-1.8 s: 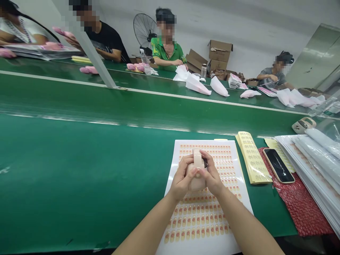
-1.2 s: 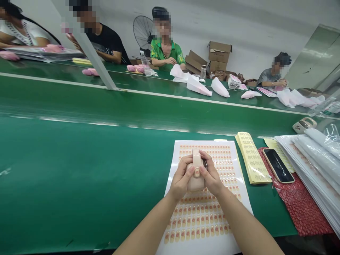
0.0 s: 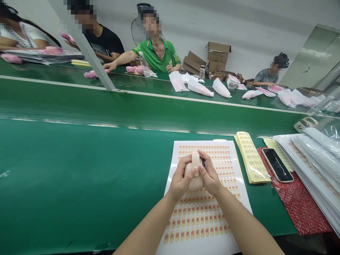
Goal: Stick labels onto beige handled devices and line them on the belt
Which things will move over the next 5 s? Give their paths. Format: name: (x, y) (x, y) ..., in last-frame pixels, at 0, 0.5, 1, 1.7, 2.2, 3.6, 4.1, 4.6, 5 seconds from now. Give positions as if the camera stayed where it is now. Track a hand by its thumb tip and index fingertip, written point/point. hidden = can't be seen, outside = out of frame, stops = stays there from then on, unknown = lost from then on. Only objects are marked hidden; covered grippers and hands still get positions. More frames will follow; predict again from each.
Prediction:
left hand: (195, 168)/(197, 160) (195, 169)/(197, 160) (194, 172)/(197, 160) (195, 175)/(197, 159) (195, 174)/(197, 159) (193, 173)/(196, 159) (192, 172)/(196, 159) (192, 172)/(195, 160) (195, 175)/(196, 159)
right hand: (200, 166)/(197, 152) (200, 166)/(197, 152) (199, 166)/(197, 152) (199, 166)/(197, 152) (199, 166)/(197, 152) (199, 173)/(198, 151) (197, 177)/(197, 152) (198, 174)/(197, 152) (199, 173)/(197, 152)

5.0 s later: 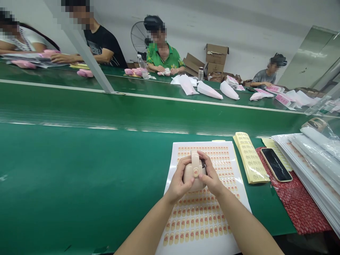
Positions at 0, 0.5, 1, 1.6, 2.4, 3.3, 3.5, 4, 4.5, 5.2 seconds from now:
beige handled device with cartoon print: (194, 174) (194, 174) (192, 175) (186, 177) (199, 171) (203, 163) (202, 165) (196, 163) (191, 160) (191, 160)
left hand: (195, 177)/(196, 160) (191, 175)/(195, 161) (193, 170)/(194, 161) (177, 168)/(178, 169) (186, 156)/(192, 157) (194, 151)/(197, 148) (194, 154)/(194, 150) (191, 157)/(191, 147) (179, 149)/(192, 150) (180, 151)/(189, 150)
right hand: (198, 175)/(197, 153) (198, 176)/(197, 153) (194, 179)/(195, 153) (192, 176)/(195, 155) (207, 153)/(204, 156) (220, 147)/(210, 149) (225, 147)/(211, 149) (220, 148)/(211, 149) (204, 162)/(202, 149) (203, 161)/(200, 149)

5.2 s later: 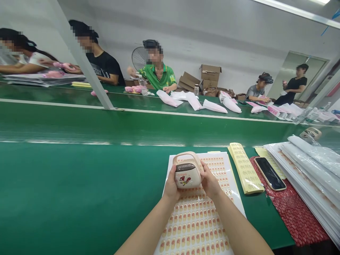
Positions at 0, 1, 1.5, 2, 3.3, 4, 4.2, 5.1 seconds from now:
beige handled device with cartoon print: (188, 172) (187, 177) (187, 176) (188, 173) (196, 169) (201, 167) (201, 167) (197, 173)
left hand: (176, 164)/(186, 163) (182, 163)/(192, 166) (181, 163)/(192, 165) (180, 164)/(188, 163) (195, 173)/(182, 161) (197, 178)/(188, 161) (199, 178)/(190, 162) (187, 174)/(190, 161)
right hand: (200, 172)/(197, 161) (194, 181)/(194, 164) (194, 179)/(194, 165) (197, 172)/(196, 162) unknown

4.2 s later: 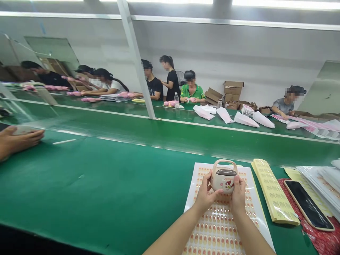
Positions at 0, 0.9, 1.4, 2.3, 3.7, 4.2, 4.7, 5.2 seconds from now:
beige handled device with cartoon print: (224, 178) (220, 184) (220, 187) (218, 189) stops
left hand: (222, 190)/(213, 172) (212, 183)/(214, 171) (214, 184)/(212, 174) (214, 179)/(211, 176) stops
right hand: (237, 176)/(235, 177) (231, 175)/(224, 177) (232, 175)/(228, 178) (228, 176)/(226, 179) stops

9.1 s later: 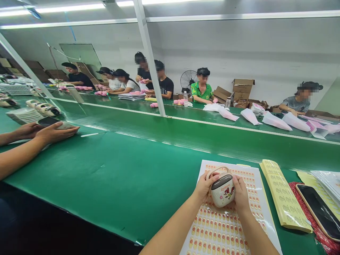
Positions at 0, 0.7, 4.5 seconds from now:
beige handled device with cartoon print: (222, 189) (222, 189) (217, 171)
right hand: (233, 176)/(230, 178) (233, 176)/(230, 178) (216, 184)/(222, 172)

